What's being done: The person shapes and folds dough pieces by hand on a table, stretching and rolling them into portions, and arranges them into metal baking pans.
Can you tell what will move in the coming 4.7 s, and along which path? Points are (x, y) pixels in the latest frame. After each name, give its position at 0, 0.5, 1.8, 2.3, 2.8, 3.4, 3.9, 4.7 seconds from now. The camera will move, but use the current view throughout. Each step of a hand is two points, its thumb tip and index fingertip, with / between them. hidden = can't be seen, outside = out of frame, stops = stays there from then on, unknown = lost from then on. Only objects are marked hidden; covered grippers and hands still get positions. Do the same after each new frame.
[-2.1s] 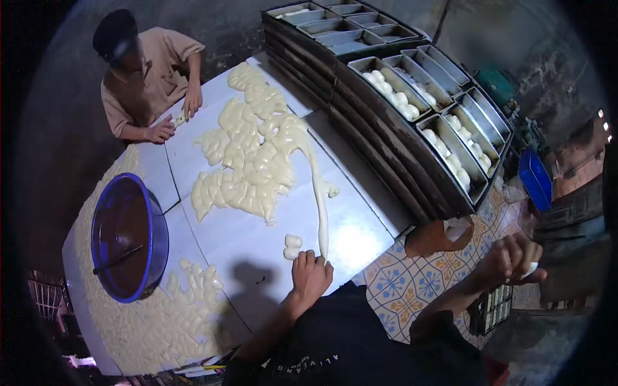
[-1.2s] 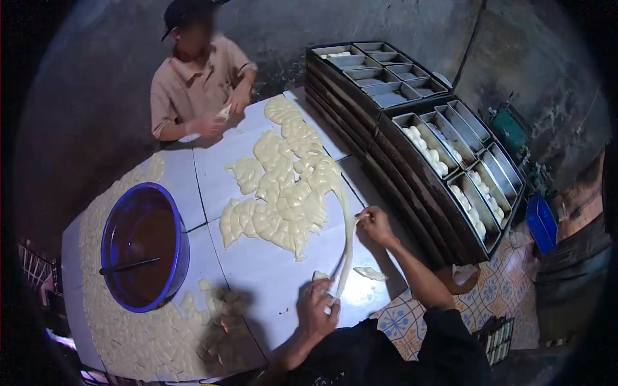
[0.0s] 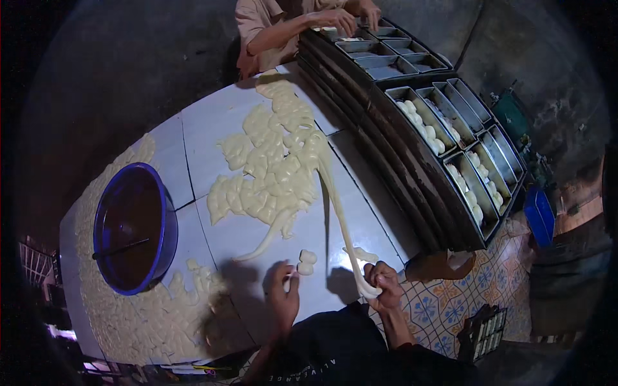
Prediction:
long dough strip: (268, 238) (268, 238) (268, 238) (268, 238) (268, 238) (268, 238) (269, 238) (270, 285)
long dough strip: (349, 246) (336, 258) (329, 264) (331, 301) (354, 300) hidden hidden hidden
left hand: (295, 273)/(285, 260) (339, 270)/(342, 280) (328, 298)/(333, 295) (309, 288)/(310, 296) (242, 276)/(247, 274) (267, 300)/(254, 286) (263, 270)/(248, 256) (270, 288)/(274, 282)
right hand: (381, 274)/(374, 279) (356, 295)/(357, 298) (342, 253)/(346, 245) (347, 284)/(347, 281) (351, 299)/(344, 286) (302, 217)/(299, 207) (291, 200)/(295, 200) (281, 283)/(275, 272)

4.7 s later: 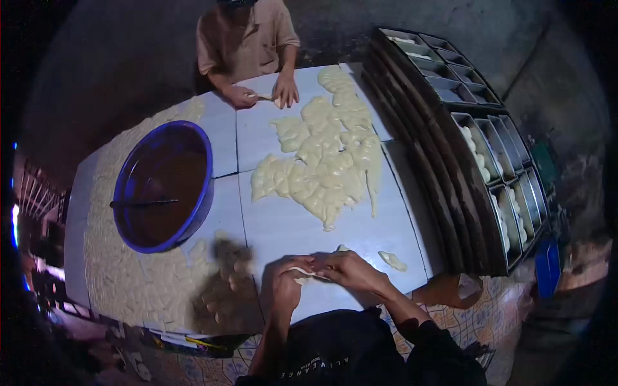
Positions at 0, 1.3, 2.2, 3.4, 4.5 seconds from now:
small ragged dough piece: hidden hidden (389, 194) hidden (406, 240)
left hand: (304, 275)/(310, 271) (298, 281)/(304, 256) (291, 294)/(301, 260) (297, 263)/(302, 253) (288, 260)/(294, 253)
right hand: (319, 272)/(315, 260) (379, 165)/(379, 145) (397, 197)/(394, 200) (379, 187)/(378, 172) (407, 260)/(417, 245)

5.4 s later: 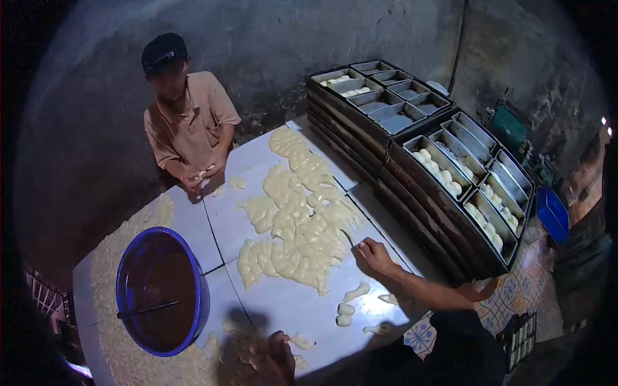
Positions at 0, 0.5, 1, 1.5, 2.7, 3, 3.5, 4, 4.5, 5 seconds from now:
small ragged dough piece: (402, 276) (404, 276) (392, 256) (381, 235) (388, 271) (391, 274) (370, 261) stops
short dough scrap: (356, 291) (356, 291) (356, 291) (356, 291) (356, 291) (356, 291) (356, 291) (346, 297) (353, 271) (345, 275)
folded dough portion: hidden hidden hidden hidden hidden hidden hidden (306, 356) (303, 358) (316, 344)
left hand: (284, 339)/(286, 336) (313, 325)/(329, 312) (266, 335)/(267, 334) (272, 324)/(272, 323) (272, 316)/(274, 311) (260, 314)/(262, 308) (261, 351)/(279, 347) (275, 343)/(302, 361) (277, 353)/(301, 330) (293, 347)/(286, 323)
right hand: (360, 241)/(361, 245) (329, 353)/(321, 322) (390, 264)/(389, 257) (370, 198)/(366, 198) (387, 275)/(385, 273) (408, 254)/(386, 266) (381, 252)/(380, 246) (353, 292)/(345, 286) (361, 273)/(355, 261) (319, 341)/(311, 333)

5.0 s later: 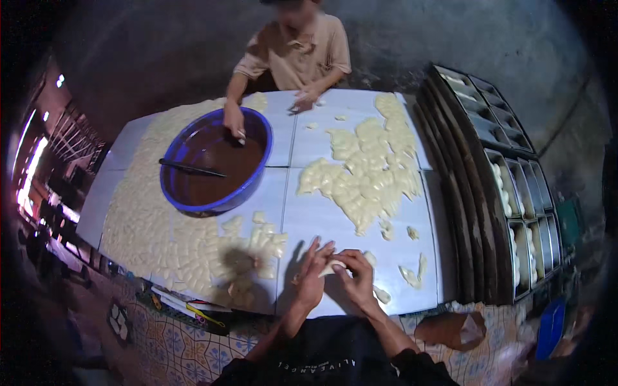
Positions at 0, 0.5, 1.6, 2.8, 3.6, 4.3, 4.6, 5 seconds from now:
folded dough portion: (332, 266) (330, 266) (310, 228) (370, 283) (372, 280) stops
round dough portion: hidden hidden hidden hidden (351, 277) (336, 262) (328, 255) (336, 264)
left hand: (314, 255)/(319, 235) (318, 264)/(324, 257) (276, 201)/(308, 213) (351, 288)/(341, 251) (330, 278)/(331, 265) (304, 255)/(330, 251) (324, 261)/(324, 246) (333, 272)/(332, 250)
right hand: (336, 265)/(335, 254) (319, 267)/(313, 249) (325, 234)/(316, 236) (363, 287)/(362, 272) (352, 284)/(353, 266) (334, 273)/(326, 231) (343, 264)/(347, 239) (339, 272)/(338, 255)

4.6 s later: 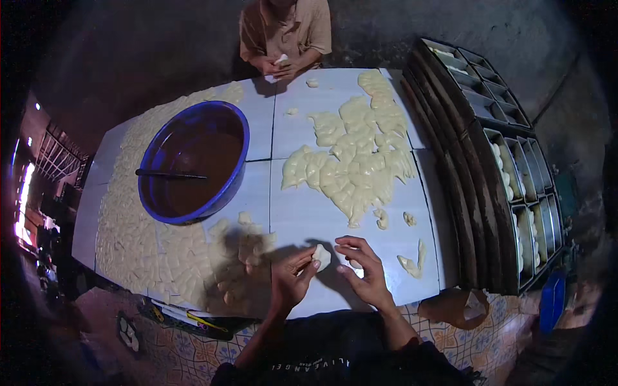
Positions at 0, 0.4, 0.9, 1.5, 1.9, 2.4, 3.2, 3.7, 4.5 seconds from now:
round dough portion: (321, 257) (330, 268) (334, 283) (323, 282) (340, 281) (344, 292) (336, 277) (340, 278) (324, 248)
left hand: (317, 263)/(315, 247) (328, 276)/(324, 252) (326, 282)/(328, 265) (335, 278)/(333, 274) (335, 278)/(340, 273) (341, 283)/(339, 286) (334, 275)/(335, 262) (336, 278)/(332, 254) (248, 251)/(311, 239)
right hand: (338, 267)/(340, 240) (334, 277)/(331, 259) (338, 286)/(338, 275) (367, 267)/(363, 267) (347, 276)/(348, 271) (351, 292)/(348, 285) (420, 303)/(423, 304) (341, 281)/(340, 264) (309, 255)/(308, 230)

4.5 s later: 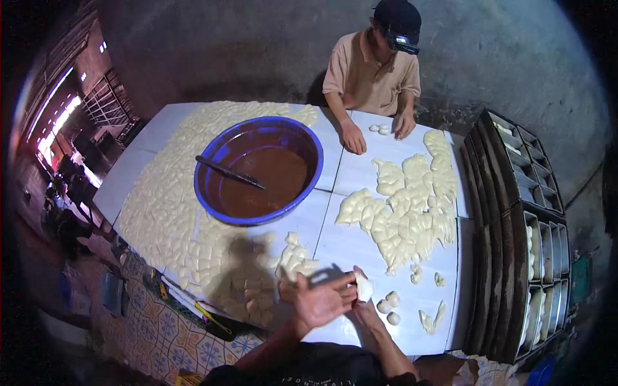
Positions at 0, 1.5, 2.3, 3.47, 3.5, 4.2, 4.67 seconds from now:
small dough roll: (393, 299) (393, 299) (393, 299) (391, 296) (386, 294) (499, 310) hidden
small dough roll: (384, 307) hidden hidden (380, 300) (376, 299) (492, 304) hidden
round dough portion: (363, 288) (362, 303) (366, 312) hidden hidden hidden hidden
left hand: (297, 272)/(357, 277) (363, 295)/(362, 296) (366, 308)/(364, 301) (319, 305)/(324, 295) (316, 303)/(319, 294) (302, 289)/(307, 283) (338, 306)/(338, 304)
right hand: (351, 291)/(352, 267) (362, 306)/(365, 293) (368, 312)/(370, 300) (380, 304)/(389, 291) (375, 300)/(384, 290) (499, 309)/(501, 291) (542, 214)/(533, 225)

